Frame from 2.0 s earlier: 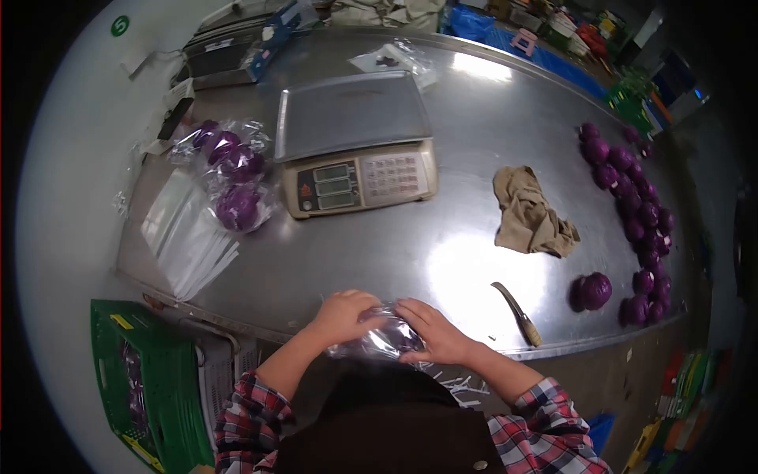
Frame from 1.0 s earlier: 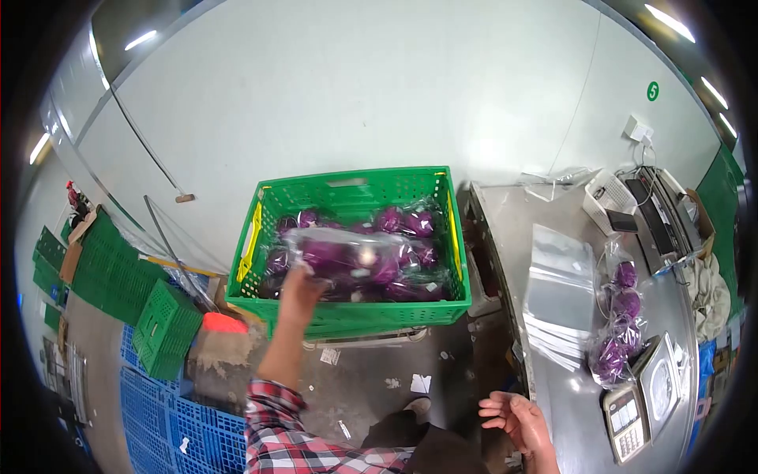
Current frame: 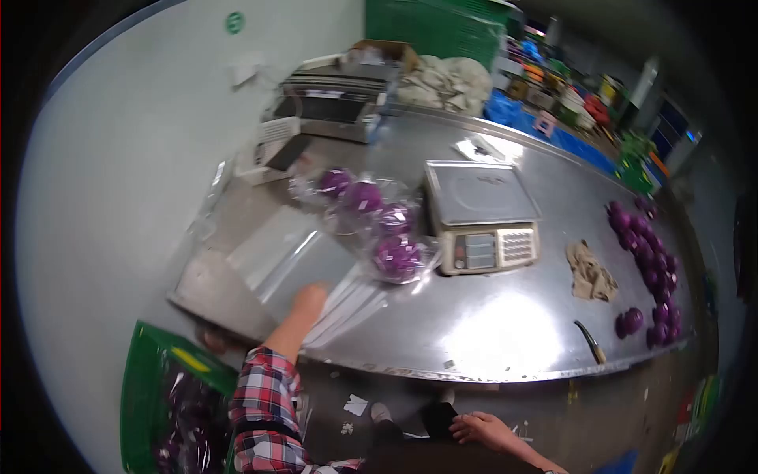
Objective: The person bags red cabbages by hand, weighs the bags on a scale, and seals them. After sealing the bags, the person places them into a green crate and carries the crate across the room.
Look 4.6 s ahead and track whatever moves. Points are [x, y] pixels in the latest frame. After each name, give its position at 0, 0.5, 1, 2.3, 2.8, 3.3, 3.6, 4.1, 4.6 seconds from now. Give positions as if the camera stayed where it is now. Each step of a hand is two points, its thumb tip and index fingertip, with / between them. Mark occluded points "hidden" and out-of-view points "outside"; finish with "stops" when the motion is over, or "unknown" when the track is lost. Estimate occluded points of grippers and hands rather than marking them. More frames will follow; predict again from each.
clear plastic bag: [296, 263] hidden hidden [605, 300] [603, 292] [601, 285] [610, 284] [590, 291] [566, 280]
red cabbage: [661, 314] [661, 314] [664, 309] [598, 276] [600, 281] [602, 284] [610, 280] [598, 278] [558, 280]
red cabbage: [673, 333] [673, 333] [673, 333] [673, 333] [673, 333] [674, 327] [665, 306] [599, 308] [580, 271]

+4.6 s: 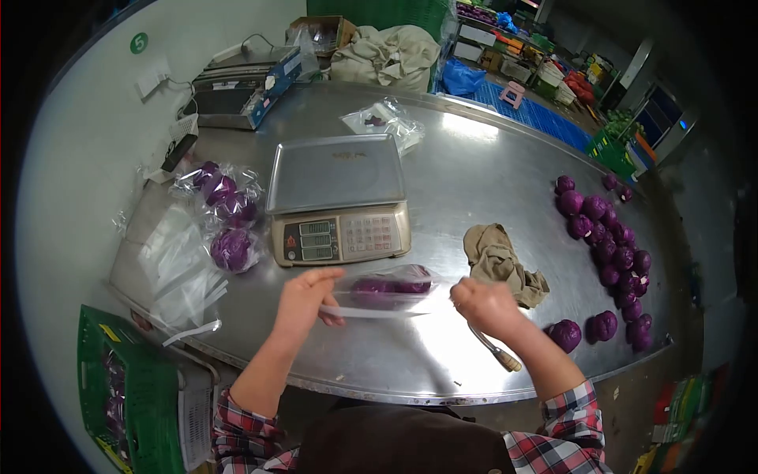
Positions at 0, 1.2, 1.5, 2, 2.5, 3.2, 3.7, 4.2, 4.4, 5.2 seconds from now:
clear plastic bag: [388, 292] [333, 399] [335, 409] [334, 409] [335, 407] [338, 312] [342, 347] [339, 355] [335, 348] [111, 436]
red cabbage: [372, 290] [309, 364] [309, 371] [310, 372] [308, 371] [312, 315] [324, 342] [323, 350] [315, 352] [120, 446]
red cabbage: [410, 281] [347, 353] [344, 367] [345, 366] [346, 362] [352, 317] [368, 345] [359, 352] [357, 348] [112, 432]
white adhesive backing strip: [377, 313] [335, 451] [337, 464] [361, 465] [550, 473] hidden hidden hidden hidden hidden
left hand: [330, 280]/[340, 275] [287, 438]/[298, 444] [291, 446]/[301, 449] [290, 445]/[299, 448] [280, 410]/[272, 392] [275, 298]/[286, 319] [358, 358]/[358, 335] [318, 335]/[325, 329] [308, 324]/[321, 327] [119, 457]/[126, 450]
right hand: [464, 300]/[466, 298] [383, 444]/[390, 451] [386, 462]/[393, 463] [320, 468]/[320, 467] outside/[511, 465] [403, 296]/[401, 312] [399, 366]/[399, 380] [368, 365]/[368, 340] [371, 346]/[369, 335] [102, 406]/[120, 415]

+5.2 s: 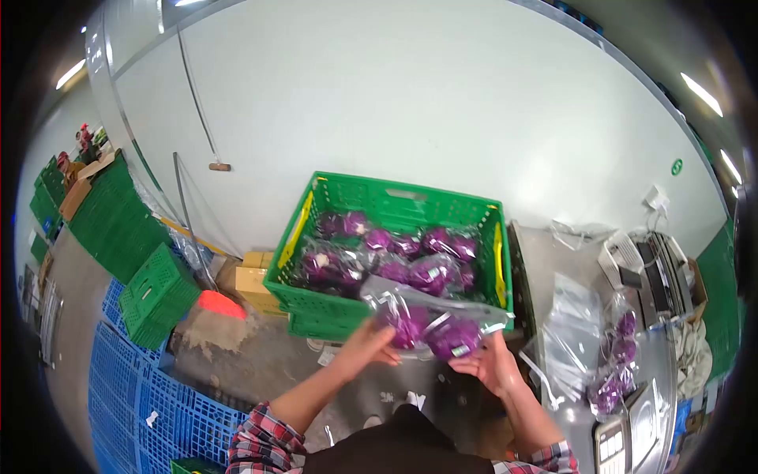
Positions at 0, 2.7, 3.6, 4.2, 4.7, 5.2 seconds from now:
green crate of bagged cabbages: [391, 255] hidden outside outside hidden hidden

